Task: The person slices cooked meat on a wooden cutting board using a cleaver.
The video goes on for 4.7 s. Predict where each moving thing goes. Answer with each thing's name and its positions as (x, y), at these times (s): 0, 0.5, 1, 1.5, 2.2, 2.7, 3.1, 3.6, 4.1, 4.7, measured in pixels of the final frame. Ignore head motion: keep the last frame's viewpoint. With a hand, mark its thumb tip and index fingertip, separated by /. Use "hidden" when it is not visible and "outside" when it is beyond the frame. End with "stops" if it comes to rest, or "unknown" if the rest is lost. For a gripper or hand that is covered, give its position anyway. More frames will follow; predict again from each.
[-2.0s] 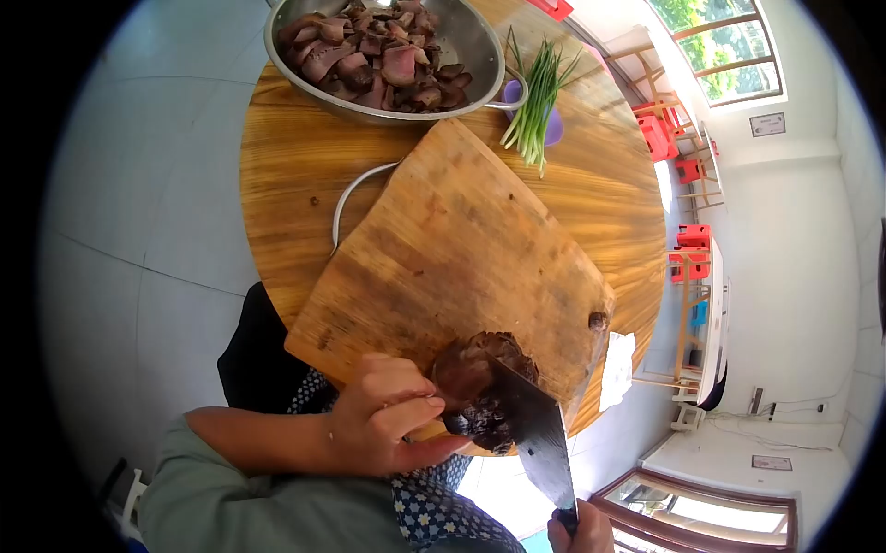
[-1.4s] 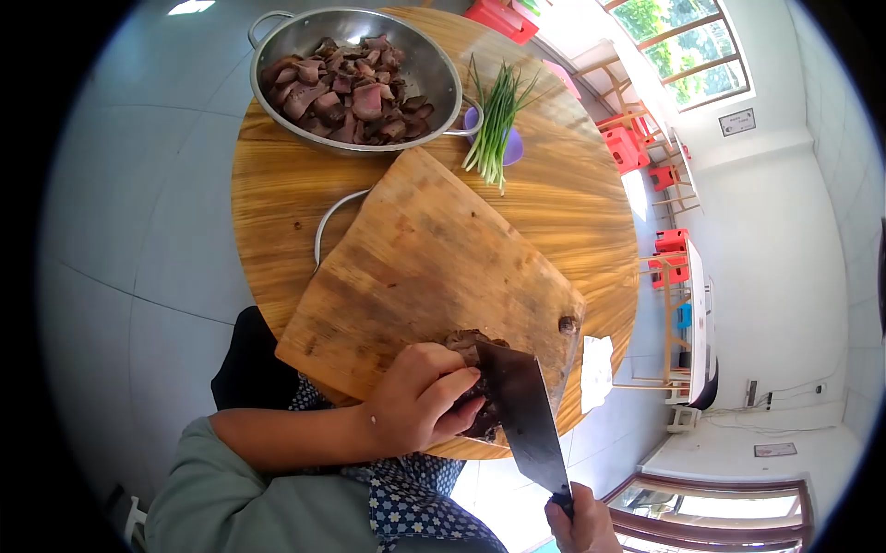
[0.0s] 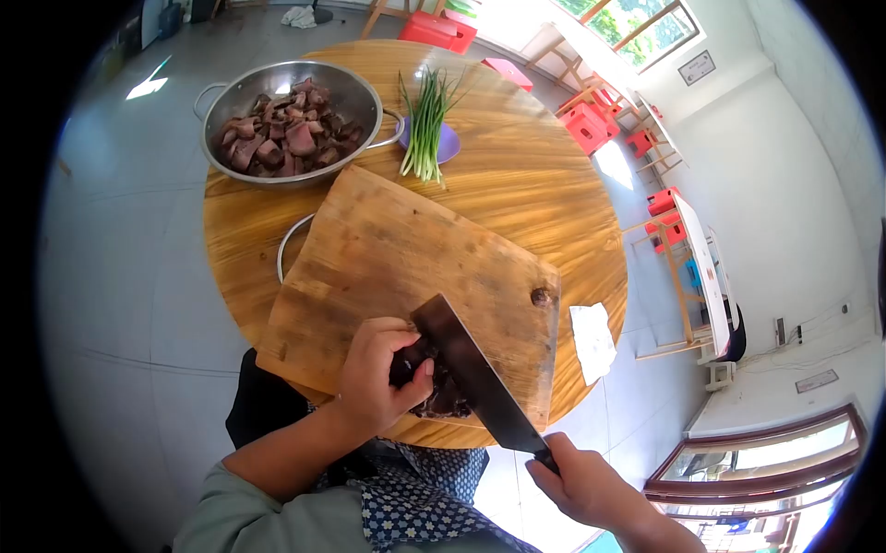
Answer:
steel cleaver: (478, 373) (473, 378) (463, 359) (437, 331) (457, 369) (405, 330) (521, 357) (584, 365) (576, 378) (559, 375)
large smooth chunk of cooked meat: (415, 365) (415, 363) (414, 359) (413, 361) (407, 357) (394, 355) (401, 371) (402, 381) (371, 358) (374, 332)
dark ragged chunk of cooked meat: hidden hidden hidden hidden (444, 344) (444, 344) (542, 317) (561, 361) stops
left hand: (427, 365)/(413, 335) (420, 352)/(408, 327) (420, 358)/(409, 335) (422, 358)/(412, 340) (412, 352)/(399, 333) (404, 354)/(387, 336) (389, 360)/(381, 342) (413, 385)/(402, 352) (400, 367)/(359, 323) (394, 337)/(378, 303)
right hand: (527, 467)/(542, 456) (509, 460)/(531, 452) (505, 447)/(522, 436) (485, 416)/(499, 408) (493, 438)/(504, 425) (461, 408)/(477, 391) (541, 427)/(535, 410) (575, 441)/(571, 430) (569, 447)/(565, 441) (550, 448)/(552, 436)

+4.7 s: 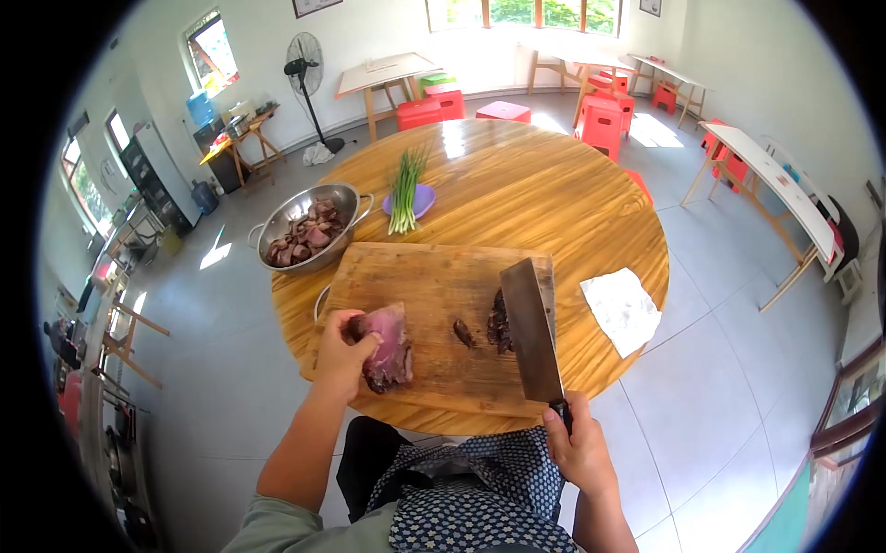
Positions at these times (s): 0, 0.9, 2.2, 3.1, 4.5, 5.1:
steel cleaver: (530, 332) (527, 330) (484, 314) (458, 350) (449, 381) (374, 353)
large smooth chunk of cooked meat: (383, 344) (389, 294) stops
small dark piece of meat: (464, 333) (434, 352) (428, 365) (431, 376) (426, 370) (423, 367)
left hand: (375, 334)/(362, 315) (423, 365)/(438, 357) (425, 377)/(423, 369) (423, 390)/(423, 379) (412, 397)/(420, 381) (416, 393)/(420, 378)
right hand: (547, 412)/(554, 401) (547, 411)/(554, 403) (525, 412)/(542, 388) (510, 407)/(524, 391) (517, 392)/(521, 378) (439, 376)/(449, 367)

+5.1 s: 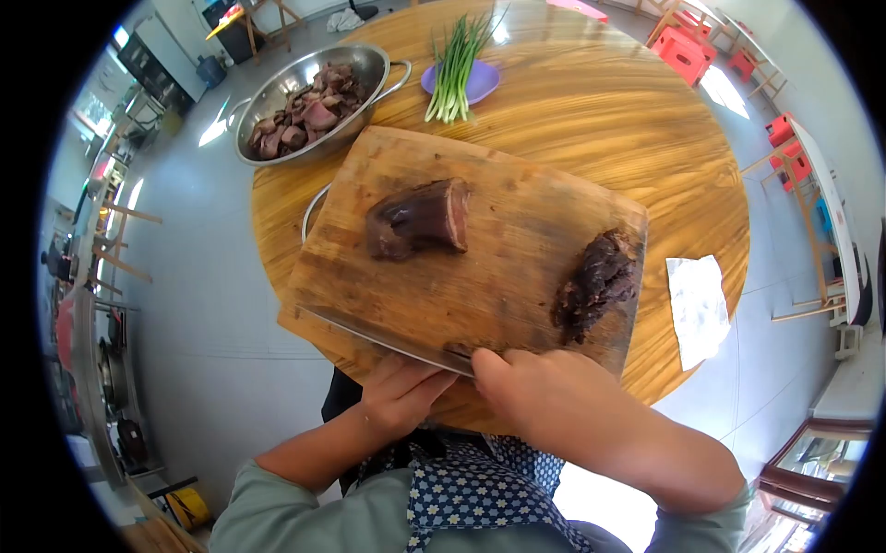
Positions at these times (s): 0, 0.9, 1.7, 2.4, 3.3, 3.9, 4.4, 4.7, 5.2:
steel cleaver: (388, 340) (463, 367) (402, 351) (582, 320) (574, 328) stops
small dark piece of meat: (458, 354) (465, 361) (453, 354) (441, 347) (466, 287) stops
thin slice of meat: hidden hidden (461, 355) (461, 355) (474, 354) (457, 378) (418, 408) (404, 551) hidden
left hand: (441, 384)/(452, 368) (443, 380)/(450, 367) (439, 380)/(446, 366) (422, 365)/(418, 338) (447, 354)/(452, 339) (452, 382)/(453, 370) (429, 427)/(424, 405) (430, 551)/(423, 551) unknown
right hand: (490, 394)/(506, 380) (553, 444)/(579, 431) (506, 409)/(515, 396) (598, 425)/(610, 420) (587, 430)/(605, 416) (585, 431)/(605, 425) (588, 432)/(602, 414) (585, 432)/(604, 413) (589, 431)/(606, 428)

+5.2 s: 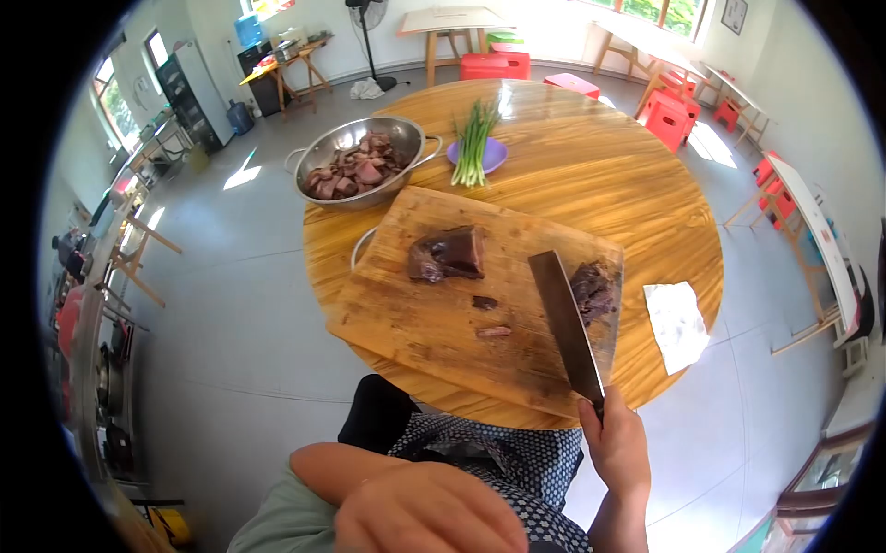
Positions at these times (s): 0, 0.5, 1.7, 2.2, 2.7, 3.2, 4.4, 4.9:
thin slice of meat: hidden hidden (411, 329) (421, 354) (436, 340) hidden (447, 338) (451, 337)
left hand: outside outside (384, 345)/(377, 320) (390, 352)/(385, 328) (417, 333)/(417, 320) (489, 337)/(490, 323) (369, 140)/(358, 115) (446, 342)/(442, 333)

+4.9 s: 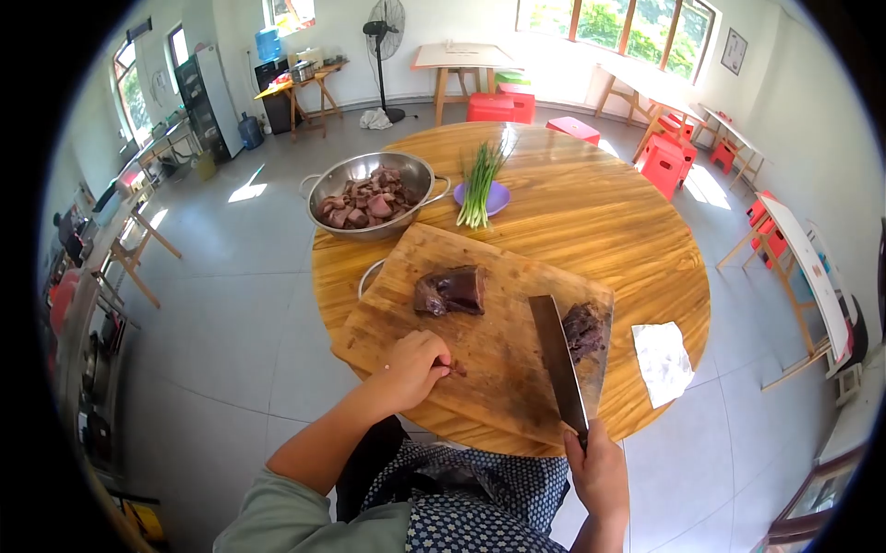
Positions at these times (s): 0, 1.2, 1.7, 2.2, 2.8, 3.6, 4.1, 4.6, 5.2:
steel cleaver: (558, 362) (563, 360) (561, 362) (564, 358) (590, 356) (624, 337) (596, 343) (619, 349) (602, 347)
dark ragged chunk of cooked meat: (584, 330) (584, 330) (584, 330) (584, 330) (584, 330) (582, 344) (523, 378) stops
thin slice of meat: (451, 366) hidden (363, 271) (359, 269) (358, 294) (407, 350) (411, 348) (413, 348) (422, 352)
left hand: (446, 371)/(444, 362) outside (360, 278)/(353, 268) (361, 271)/(352, 264) (357, 298)/(351, 290) (410, 354)/(406, 346) (411, 353)/(407, 345) (414, 354)/(412, 346) (419, 358)/(417, 350)
right hand: (566, 438)/(581, 434) (577, 438)/(581, 444) (571, 434)/(586, 436) (581, 429)/(590, 428) (605, 424)/(616, 427) (627, 403)/(640, 400) (595, 419)/(606, 416) (605, 421)/(619, 423) (596, 417)/(608, 420)

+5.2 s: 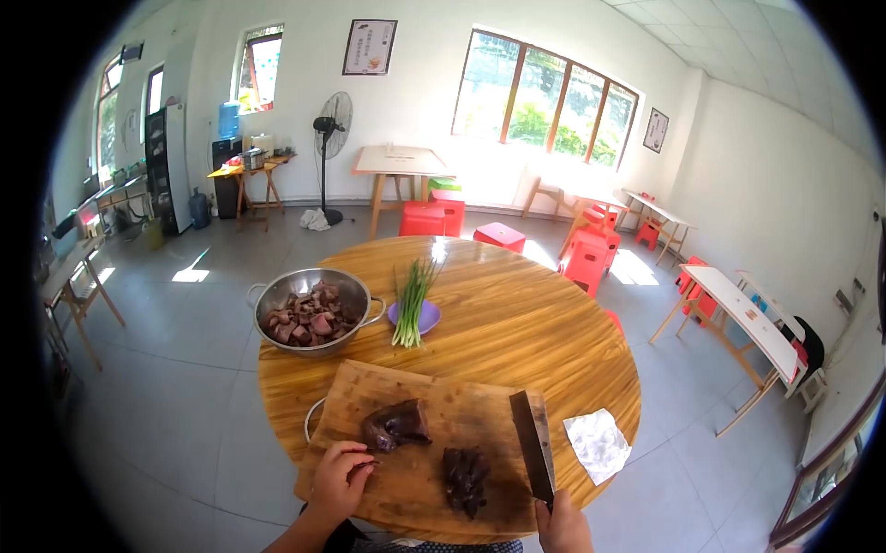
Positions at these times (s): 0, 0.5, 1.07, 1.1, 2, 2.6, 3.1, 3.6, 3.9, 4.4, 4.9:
dark ragged chunk of cooked meat: (465, 480) (465, 480) (465, 480) (465, 480) (465, 480) (465, 480) (465, 480) (465, 480) (468, 472) (485, 469) (467, 481)
thin slice of meat: (371, 462) (371, 462) (372, 464) (372, 464) (366, 462) (344, 445) (375, 467) stops
left hand: (368, 467)/(367, 461) (370, 468)/(368, 461) (370, 468)/(370, 461) (370, 468)/(370, 462) (367, 467)/(365, 457) (344, 453)/(338, 443) (373, 474)/(373, 465) (401, 491)/(399, 474) (481, 492)/(449, 441) (489, 490)/(484, 443) (449, 486)/(458, 480)

